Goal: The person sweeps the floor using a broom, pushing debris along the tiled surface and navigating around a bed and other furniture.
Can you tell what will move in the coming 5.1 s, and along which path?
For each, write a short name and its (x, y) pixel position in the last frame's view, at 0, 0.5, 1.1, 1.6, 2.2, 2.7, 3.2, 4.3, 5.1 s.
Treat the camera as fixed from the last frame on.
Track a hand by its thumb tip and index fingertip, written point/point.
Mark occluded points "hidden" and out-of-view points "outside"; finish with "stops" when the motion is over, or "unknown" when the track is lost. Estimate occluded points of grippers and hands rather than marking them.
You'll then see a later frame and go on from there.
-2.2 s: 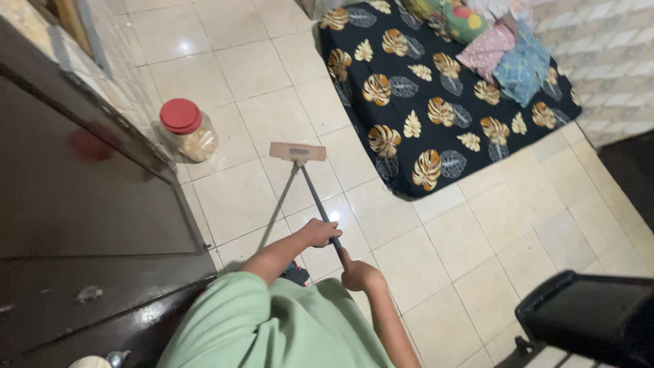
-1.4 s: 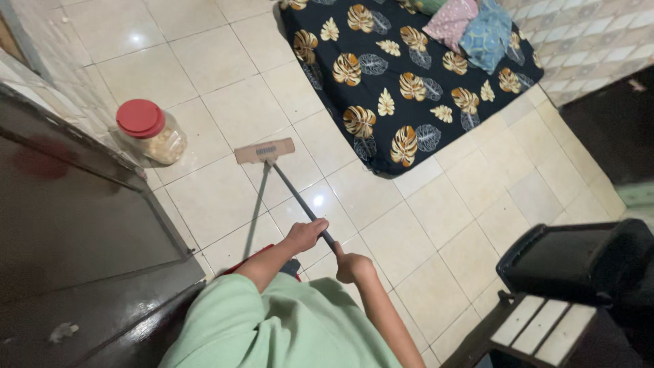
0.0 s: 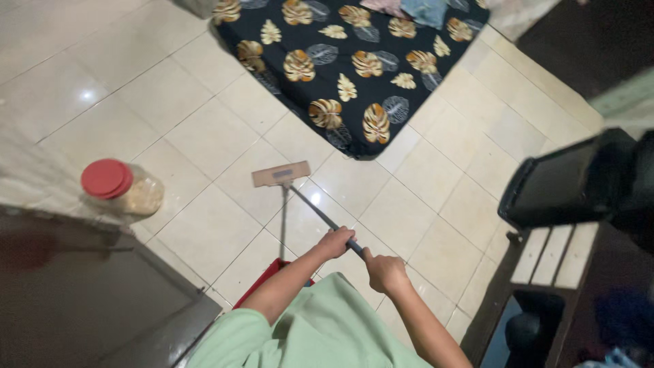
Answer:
broom with tan head and gray handle: (300, 195) (284, 194) (292, 203) (447, 245) (481, 257) (392, 232) (337, 196) (266, 157) (274, 167)
left hand: (354, 239)/(353, 237) (324, 247)/(319, 247) (338, 245)/(333, 245) (451, 302)/(451, 297) (468, 316)/(474, 310) (406, 299)/(410, 290) (364, 256)/(368, 250) (293, 204)/(298, 198) (307, 223)/(318, 217)
right hand: (378, 273)/(368, 251) (336, 286)/(331, 256) (351, 282)/(344, 254) (478, 344)/(474, 322) (479, 352)/(487, 322) (423, 340)/(417, 301) (389, 293)/(382, 262) (319, 235)/(307, 203) (326, 254)/(326, 226)

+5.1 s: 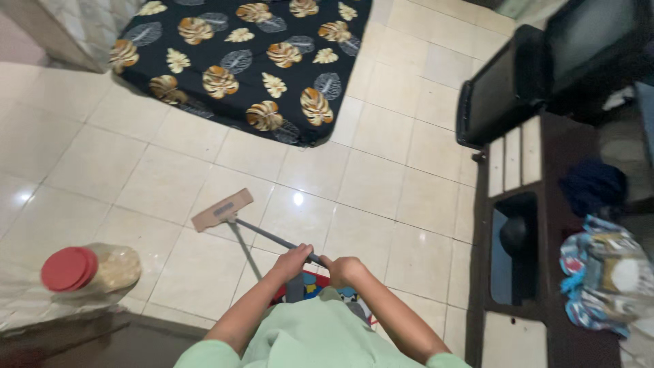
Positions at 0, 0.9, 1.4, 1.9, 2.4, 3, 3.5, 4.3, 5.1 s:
broom with tan head and gray handle: (248, 226) (397, 187) (355, 183) (317, 193) (285, 213) (251, 225) (234, 242) (309, 218) (429, 216)
left hand: (305, 260)/(313, 249) (423, 251)/(428, 249) (393, 229)/(392, 223) (358, 230)/(356, 222) (335, 241)/(332, 236) (304, 250)/(299, 244) (290, 268)/(286, 263) (357, 255)/(365, 245) (431, 267)/(437, 265)
right hand: (336, 284)/(324, 256) (463, 282)/(453, 260) (422, 246)/(412, 233) (384, 242)/(375, 233) (361, 247)/(351, 240) (330, 262)/(317, 251) (310, 288)/(298, 272) (385, 272)/(375, 258) (450, 288)/(451, 277)

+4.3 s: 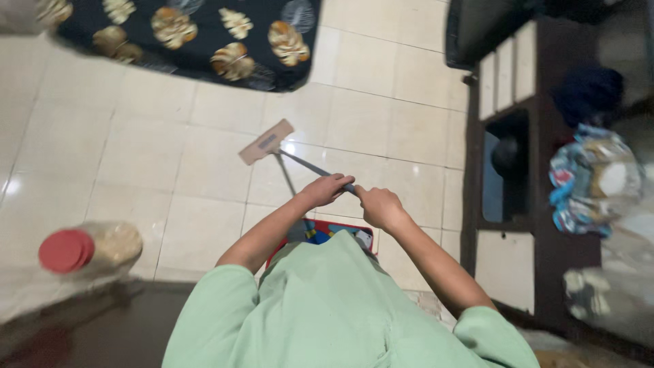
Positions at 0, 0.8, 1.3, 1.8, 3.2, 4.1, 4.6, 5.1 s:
broom with tan head and gray handle: (290, 156) (416, 148) (401, 145) (330, 158) (219, 191) (341, 146) (420, 161) (379, 151)
left hand: (343, 192)/(350, 182) (418, 199)/(424, 197) (411, 192)/(413, 184) (367, 188)/(374, 182) (260, 212)/(265, 206) (379, 198)/(384, 197) (425, 214)/(430, 212) (402, 196)/(405, 190)
right hand: (368, 205)/(359, 192) (435, 216)/(437, 206) (434, 212)/(428, 196) (401, 198)/(391, 189) (287, 223)/(274, 210) (407, 224)/(400, 203) (445, 239)/(442, 219) (423, 213)/(416, 199)

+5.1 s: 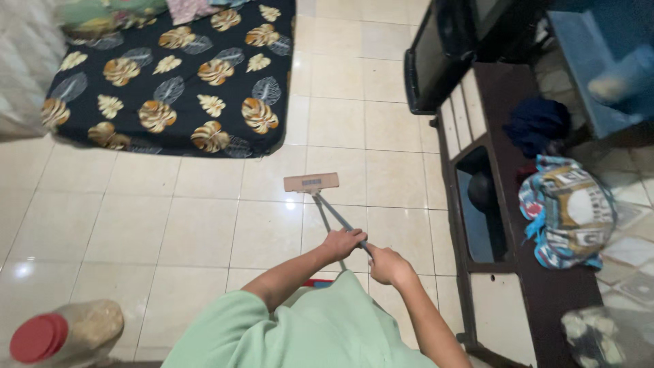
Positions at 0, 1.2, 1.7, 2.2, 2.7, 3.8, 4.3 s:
broom with tan head and gray handle: (326, 203) (203, 253) (185, 261) (181, 268) (170, 280) (188, 225) (240, 221)
left hand: (358, 246)/(361, 239) (270, 268)/(269, 263) (256, 276)/(256, 270) (248, 267)/(247, 260) (240, 272)/(242, 266) (235, 266)/(245, 261) (284, 260)/(291, 259)
right hand: (372, 262)/(366, 248) (278, 279)/(268, 268) (270, 289)/(258, 276) (264, 272)/(250, 262) (257, 272)/(243, 264) (248, 295)/(239, 267) (300, 292)/(290, 267)

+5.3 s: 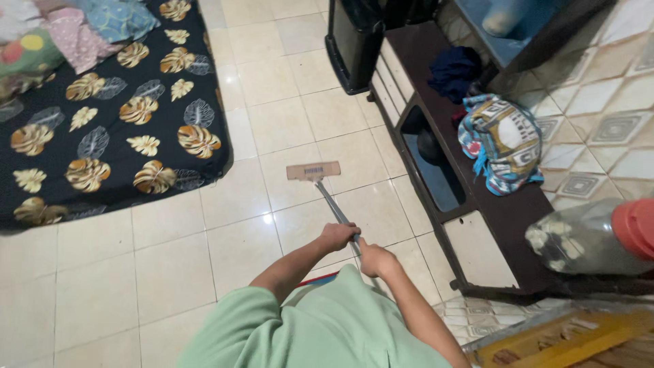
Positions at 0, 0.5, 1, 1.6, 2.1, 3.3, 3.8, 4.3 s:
broom with tan head and gray handle: (326, 195) (278, 207) (235, 225) (173, 259) (133, 315) (207, 233) (312, 191) (296, 195)
left hand: (352, 240)/(357, 237) (322, 242)/(323, 239) (284, 250)/(287, 245) (242, 273)/(242, 266) (204, 303)/(202, 295) (248, 271)/(251, 264) (336, 263)/(341, 247) (334, 242)/(340, 235)
right hand: (367, 260)/(364, 244) (339, 257)/(331, 240) (302, 267)/(290, 248) (256, 287)/(240, 269) (221, 306)/(204, 297) (262, 301)/(256, 274) (345, 282)/(344, 256) (367, 270)/(347, 242)

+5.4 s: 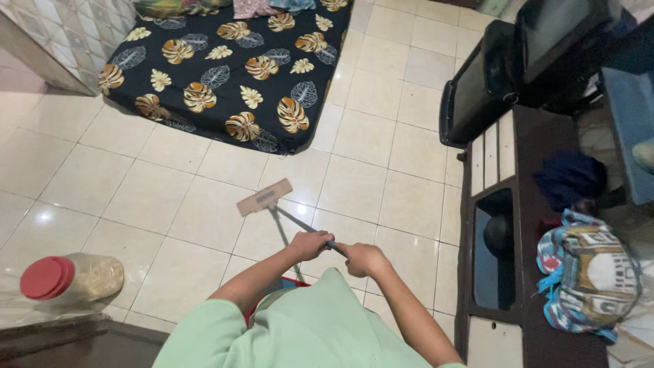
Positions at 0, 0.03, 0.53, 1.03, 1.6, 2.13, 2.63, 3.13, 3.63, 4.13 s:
broom with tan head and gray handle: (286, 214) (283, 217) (239, 229) (210, 238) (206, 240) (263, 205) (369, 178) (389, 191) (369, 184) (316, 180)
left hand: (328, 248)/(327, 244) (326, 249)/(326, 245) (291, 259)/(291, 257) (263, 256)/(266, 252) (259, 254)/(266, 250) (326, 231)/(332, 230) (385, 240)/(393, 240) (405, 239)/(414, 243) (387, 233)/(391, 230) (349, 229)/(352, 224)
right hand: (351, 266)/(336, 245) (350, 265)/(334, 245) (312, 280)/(296, 258) (287, 274)/(269, 256) (288, 261)/(271, 248) (358, 245)/(343, 229) (398, 263)/(398, 242) (429, 266)/(429, 249) (405, 254)/(403, 232) (364, 247)/(359, 228)

